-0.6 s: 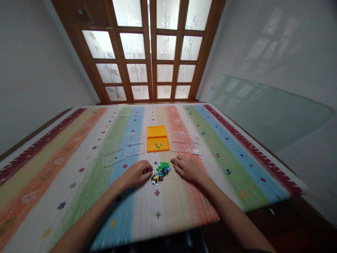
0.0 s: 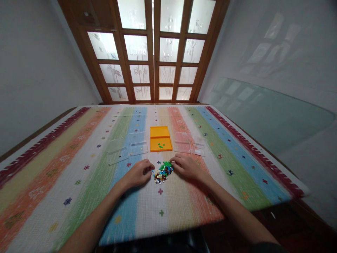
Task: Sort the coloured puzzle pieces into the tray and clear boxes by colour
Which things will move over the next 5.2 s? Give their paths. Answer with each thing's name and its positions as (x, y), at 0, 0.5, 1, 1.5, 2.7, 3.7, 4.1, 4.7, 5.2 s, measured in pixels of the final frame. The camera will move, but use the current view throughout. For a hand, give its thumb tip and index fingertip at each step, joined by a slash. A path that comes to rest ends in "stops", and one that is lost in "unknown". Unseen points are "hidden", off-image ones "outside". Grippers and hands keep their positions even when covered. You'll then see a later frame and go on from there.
blue puzzle piece: (153, 171) (156, 168) (160, 165) (180, 145) stops
blue puzzle piece: hidden hidden hidden hidden (172, 168) (182, 145) stops
left hand: (149, 173)/(155, 172) (154, 167)/(155, 169) (157, 163)/(158, 165) (148, 162)/(151, 160) (150, 163)/(144, 172) (150, 166)/(146, 171) stops
right hand: (172, 164)/(170, 165) (162, 169)/(159, 166) (163, 165)/(162, 167) (181, 146)/(181, 148) (176, 169)/(173, 169) (183, 146)/(184, 146) (185, 146)/(184, 146) (172, 169)/(167, 170) (170, 168)/(167, 169)

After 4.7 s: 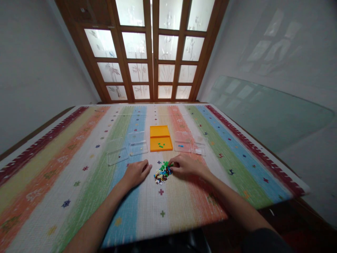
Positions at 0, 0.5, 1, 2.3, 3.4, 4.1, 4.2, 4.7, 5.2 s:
blue puzzle piece: hidden (168, 167) (169, 167) (183, 146) stops
yellow puzzle piece: hidden hidden hidden hidden hidden (162, 177) (162, 177) (163, 176) (198, 146)
right hand: (173, 169)/(168, 170) (171, 168)/(167, 169) (171, 168)/(166, 169) (186, 147)/(184, 146) (167, 181)/(163, 180) (166, 180)/(164, 182) (166, 180)/(164, 181) (166, 177)/(164, 178) (199, 147)/(198, 148)

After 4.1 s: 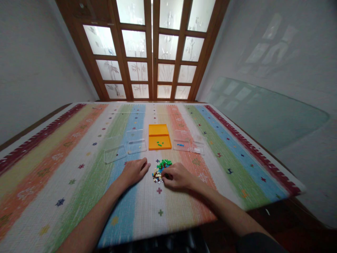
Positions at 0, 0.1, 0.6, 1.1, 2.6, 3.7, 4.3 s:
yellow puzzle piece: (161, 176) (161, 176) (161, 174) (197, 145) (196, 148) stops
left hand: (149, 164)/(145, 169) (149, 164)/(145, 169) (149, 164)/(145, 168) (148, 164)/(144, 169) (152, 177)/(154, 179) (153, 173)/(156, 174) (157, 174)/(159, 172)
right hand: (164, 179)/(162, 181) (164, 179)/(162, 180) (164, 176)/(162, 177) (198, 146)/(196, 147) (163, 171)/(158, 172) stops

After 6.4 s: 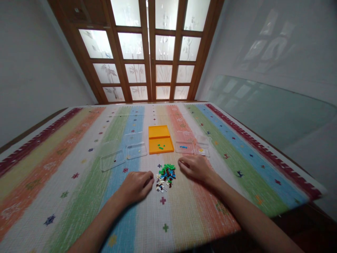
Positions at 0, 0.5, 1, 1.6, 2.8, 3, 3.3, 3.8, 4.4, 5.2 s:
dark brown puzzle piece: (158, 188) (159, 189) (160, 188) (160, 183) (114, 158) stops
white puzzle piece: hidden hidden hidden hidden hidden hidden hidden (158, 178) (157, 177) (136, 156)
left hand: (152, 180)/(153, 182) (158, 194)/(160, 192) (160, 192)/(162, 194) (156, 181)/(157, 182) (112, 159)/(117, 159) (111, 159)/(114, 160) (121, 159)/(126, 157) (156, 178)/(160, 177) (156, 177)/(156, 179) (140, 156)/(139, 157)

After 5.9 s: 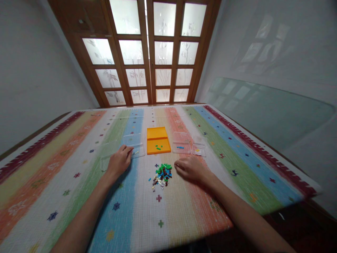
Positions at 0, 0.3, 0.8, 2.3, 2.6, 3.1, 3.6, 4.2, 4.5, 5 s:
green puzzle piece: hidden hidden hidden hidden (169, 166) (168, 166) (169, 164) (163, 146) stops
left hand: (132, 151)/(134, 151) (145, 165)/(148, 162) (149, 169)/(150, 171) (149, 169)/(154, 166) (148, 168)/(151, 167) (150, 170)/(152, 170) stops
right hand: (177, 167)/(180, 172) (178, 167)/(180, 172) (178, 168)/(180, 172) (173, 169)/(169, 168) (172, 169)/(169, 169) (170, 170)/(169, 170) (172, 164)/(171, 166) (164, 146)/(165, 147) (161, 143)/(164, 146) (172, 163)/(168, 164)

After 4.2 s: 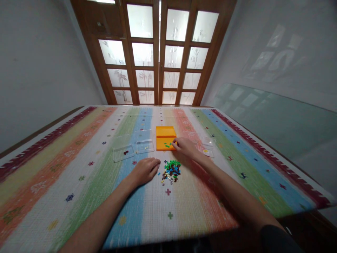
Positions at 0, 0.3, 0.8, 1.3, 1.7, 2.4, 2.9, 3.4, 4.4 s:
right hand: (172, 144)/(173, 145) (169, 141)/(172, 144) (180, 161)/(176, 162) (180, 164)/(178, 166) (179, 164)/(176, 165) (179, 162)/(177, 163) (181, 159)/(178, 161) (183, 158)/(178, 159) (182, 161)/(179, 162)

